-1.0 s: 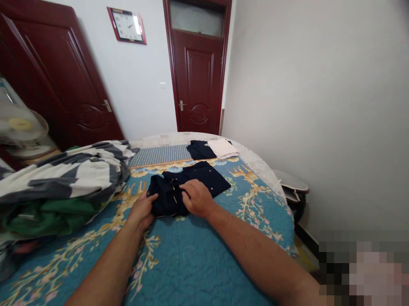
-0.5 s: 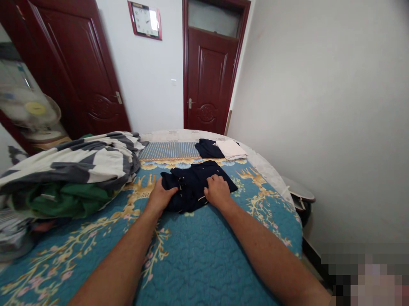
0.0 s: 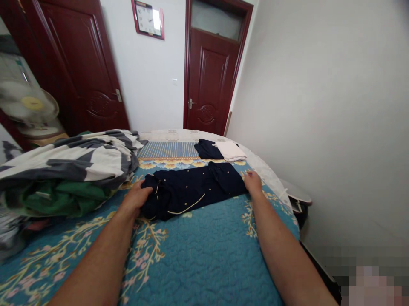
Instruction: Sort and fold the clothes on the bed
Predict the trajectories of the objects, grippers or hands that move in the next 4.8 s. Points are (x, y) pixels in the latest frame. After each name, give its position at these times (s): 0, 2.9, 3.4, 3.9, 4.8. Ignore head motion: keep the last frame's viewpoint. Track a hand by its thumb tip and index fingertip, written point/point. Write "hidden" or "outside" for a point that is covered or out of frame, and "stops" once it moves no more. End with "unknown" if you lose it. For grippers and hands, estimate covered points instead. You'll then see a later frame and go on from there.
navy dotted shirt with pale piping: (190, 189) (189, 193) (189, 196) (146, 173) (77, 155)
left hand: (154, 190)/(153, 181) (162, 186)/(161, 185) (160, 201)/(162, 195) (89, 160)/(89, 153) (2, 170)/(12, 158)
right hand: (245, 172)/(243, 170) (242, 177)/(247, 173) (245, 180)/(246, 185) (197, 130)/(194, 128) (186, 190)/(180, 189)

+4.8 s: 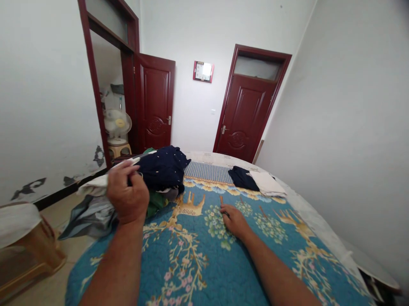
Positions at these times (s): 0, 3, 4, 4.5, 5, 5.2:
navy dotted shirt with pale piping: (162, 168) (153, 170) stops
cream T-shirt with yellow print: (268, 184) (268, 181) (216, 211) (208, 210) (217, 209) (227, 211)
left hand: (138, 174)/(142, 167) (167, 203)/(166, 205) (205, 207)/(207, 200) unknown
right hand: (225, 216)/(219, 213) (281, 198)/(276, 194) (241, 222)/(237, 211) (250, 215)/(248, 209) (269, 211)/(266, 207) (280, 212)/(280, 212)

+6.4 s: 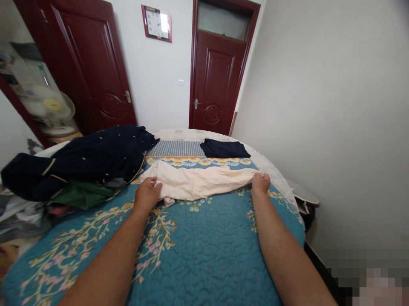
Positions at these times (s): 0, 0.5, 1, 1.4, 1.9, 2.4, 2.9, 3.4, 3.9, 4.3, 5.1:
cream T-shirt with yellow print: (199, 182) (201, 181) (200, 185) (199, 187) (202, 192) (198, 189) (200, 191) (206, 193) (204, 194) (195, 190) (199, 199)
left hand: (161, 182)/(158, 178) (177, 181)/(177, 175) (171, 197)/(179, 183) (172, 182)/(174, 184) (182, 204)/(184, 208) (182, 185)/(188, 193) (183, 193)/(181, 201) (203, 203)/(202, 199) (200, 195)/(197, 199) (173, 173)/(171, 173) (185, 186)/(183, 181)
right hand: (257, 175)/(259, 171) (191, 199)/(186, 190) (211, 177)/(204, 178) (218, 173)/(212, 176) (226, 168)/(225, 169) (196, 195)/(196, 192) (216, 179)/(211, 178) (213, 178)/(209, 179) (204, 186)/(201, 187) (221, 183)/(219, 179) (207, 187)/(207, 182)

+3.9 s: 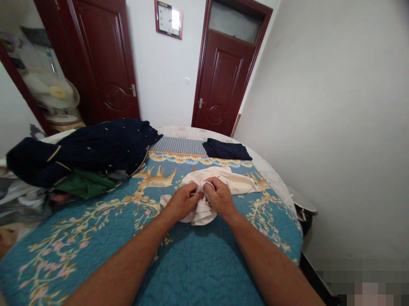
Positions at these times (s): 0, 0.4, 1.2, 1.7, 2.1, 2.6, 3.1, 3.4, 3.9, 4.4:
cream T-shirt with yellow print: (206, 192) (196, 188) (200, 197) (194, 194) (195, 185) (193, 186) (196, 185) (198, 184) (192, 185) (192, 186)
left hand: (202, 193)/(198, 197) (177, 169)/(174, 169) (187, 183)/(185, 178) (163, 171)/(162, 174) (146, 171)/(146, 172) (186, 179)/(188, 180) (170, 168)/(173, 172) (168, 165)/(170, 171) (174, 171)/(176, 170) (169, 170)/(171, 169)
right hand: (206, 185)/(203, 186) (223, 183)/(221, 178) (209, 185)/(209, 180) (230, 177)/(225, 175) (249, 176)/(247, 172) (207, 180)/(204, 179) (238, 169)/(235, 169) (245, 167)/(242, 167) (198, 187)/(196, 183) (211, 181)/(206, 174)

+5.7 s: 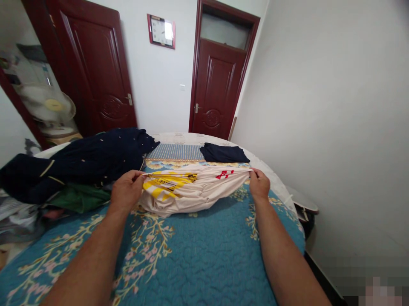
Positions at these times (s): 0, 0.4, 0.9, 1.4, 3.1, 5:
cream T-shirt with yellow print: (190, 189) (191, 192) (191, 194) (192, 194) (173, 195) (183, 201)
left hand: (145, 175)/(146, 176) (157, 182)/(162, 180) (168, 179)/(168, 187) (178, 182)/(177, 181) (139, 178)/(142, 178) (166, 185)/(167, 173)
right hand: (251, 170)/(248, 168) (241, 177)/(236, 168) (206, 183)/(205, 179) (208, 186)/(207, 188) (211, 187)/(207, 185) (209, 187)/(220, 169)

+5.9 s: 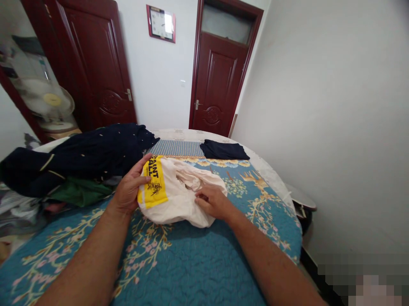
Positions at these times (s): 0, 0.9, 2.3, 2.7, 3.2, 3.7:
cream T-shirt with yellow print: (180, 191) (190, 192) (191, 190) (190, 192) (183, 193) (187, 194)
left hand: (155, 179)/(151, 156) (183, 189)/(185, 186) (188, 184)/(189, 183) (190, 187)/(197, 183) (187, 178)/(188, 184) (178, 176)/(178, 183)

